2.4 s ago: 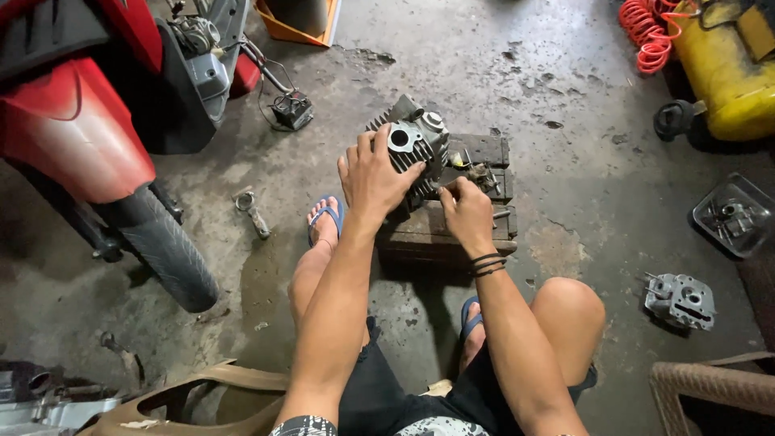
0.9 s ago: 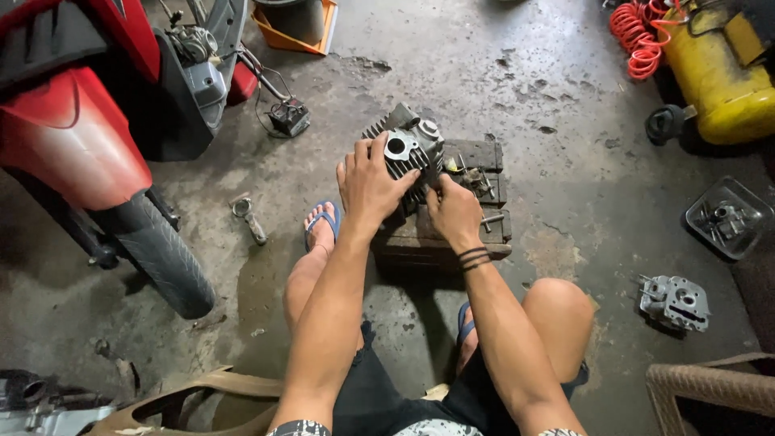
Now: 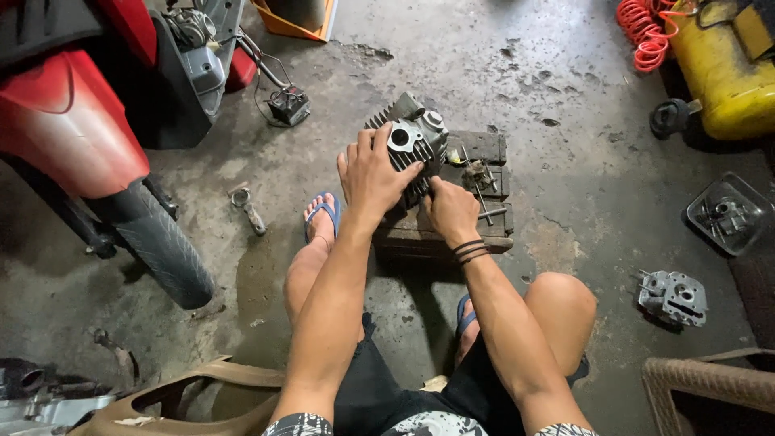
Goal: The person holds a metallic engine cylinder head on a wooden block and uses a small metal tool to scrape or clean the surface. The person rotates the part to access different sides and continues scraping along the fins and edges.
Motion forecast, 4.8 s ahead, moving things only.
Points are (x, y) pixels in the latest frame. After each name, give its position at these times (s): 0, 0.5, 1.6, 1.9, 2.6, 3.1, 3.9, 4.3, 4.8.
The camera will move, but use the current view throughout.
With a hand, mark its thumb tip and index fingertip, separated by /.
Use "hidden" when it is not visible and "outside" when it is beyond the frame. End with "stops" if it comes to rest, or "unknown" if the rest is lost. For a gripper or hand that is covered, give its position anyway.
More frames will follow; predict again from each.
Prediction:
small metal scraping tool: (431, 179) (430, 192) (431, 176) (435, 197) (435, 171) (433, 174) (429, 184) (434, 193) (431, 175)
right hand: (430, 198)/(434, 192) (432, 195)/(435, 197) (426, 187)/(431, 195) (437, 205)/(442, 210) (432, 184)/(439, 196) (429, 186)/(433, 193) (430, 192)/(436, 199) (436, 199)/(441, 203) (428, 184)/(433, 189)

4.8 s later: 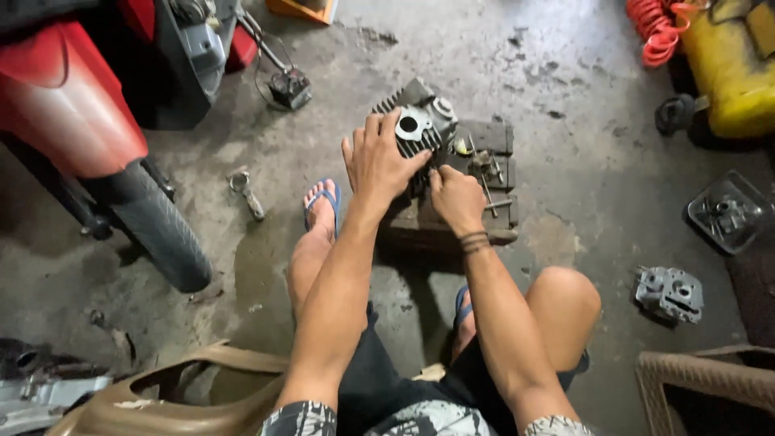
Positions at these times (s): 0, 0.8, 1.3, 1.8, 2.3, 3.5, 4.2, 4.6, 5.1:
finned metal engine cylinder head: (421, 133) (416, 130) (419, 120) (414, 114) (410, 113) (411, 115) (407, 112) (409, 116) (421, 127)
small metal scraping tool: (437, 163) (512, 141) (494, 191) (490, 183) (480, 183) (465, 196) (468, 194) stops
left hand: (428, 155)/(397, 110) (418, 143)/(386, 101) (417, 111)/(384, 81) (404, 94)/(375, 70) (397, 97)/(374, 66) (400, 102)/(375, 72) (394, 98)/(373, 71) (401, 106)/(376, 74) (435, 137)/(402, 102)
right hand: (434, 172)/(438, 178) (514, 155)/(520, 160) (498, 192)/(498, 195) (494, 184)/(495, 183) (488, 190)/(488, 187) (476, 195)/(479, 195) stops

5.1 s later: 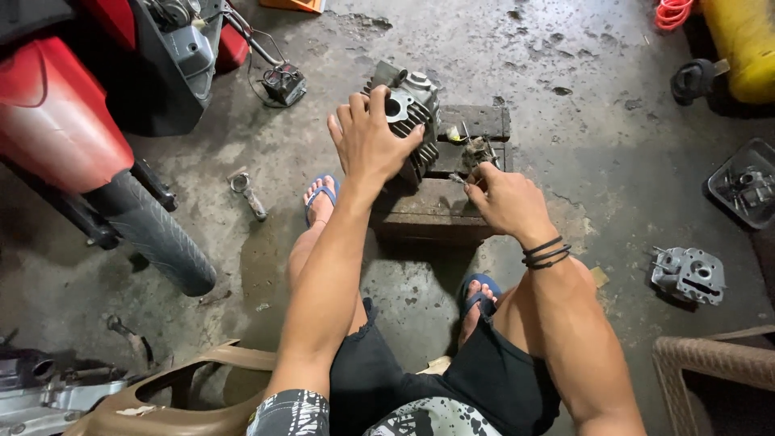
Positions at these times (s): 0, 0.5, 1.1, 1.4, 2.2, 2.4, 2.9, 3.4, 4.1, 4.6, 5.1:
small metal scraping tool: (459, 180) (455, 181) (446, 157) (435, 153) (432, 177) stops
left hand: (421, 129)/(384, 95) (396, 115)/(373, 97) (401, 122)/(381, 100) (392, 123)/(379, 100) (389, 122)/(376, 101) (402, 130)/(378, 101) (383, 124)/(377, 102) (386, 126)/(379, 104) (410, 134)/(392, 106) stops
right hand: (472, 189)/(476, 184) (466, 190)/(468, 184) (450, 168)/(453, 159) (440, 159)/(436, 147) (445, 183)/(446, 177) (446, 178)/(448, 172) (444, 183)/(447, 175) (444, 181)/(444, 170) (443, 177)/(441, 172) stops

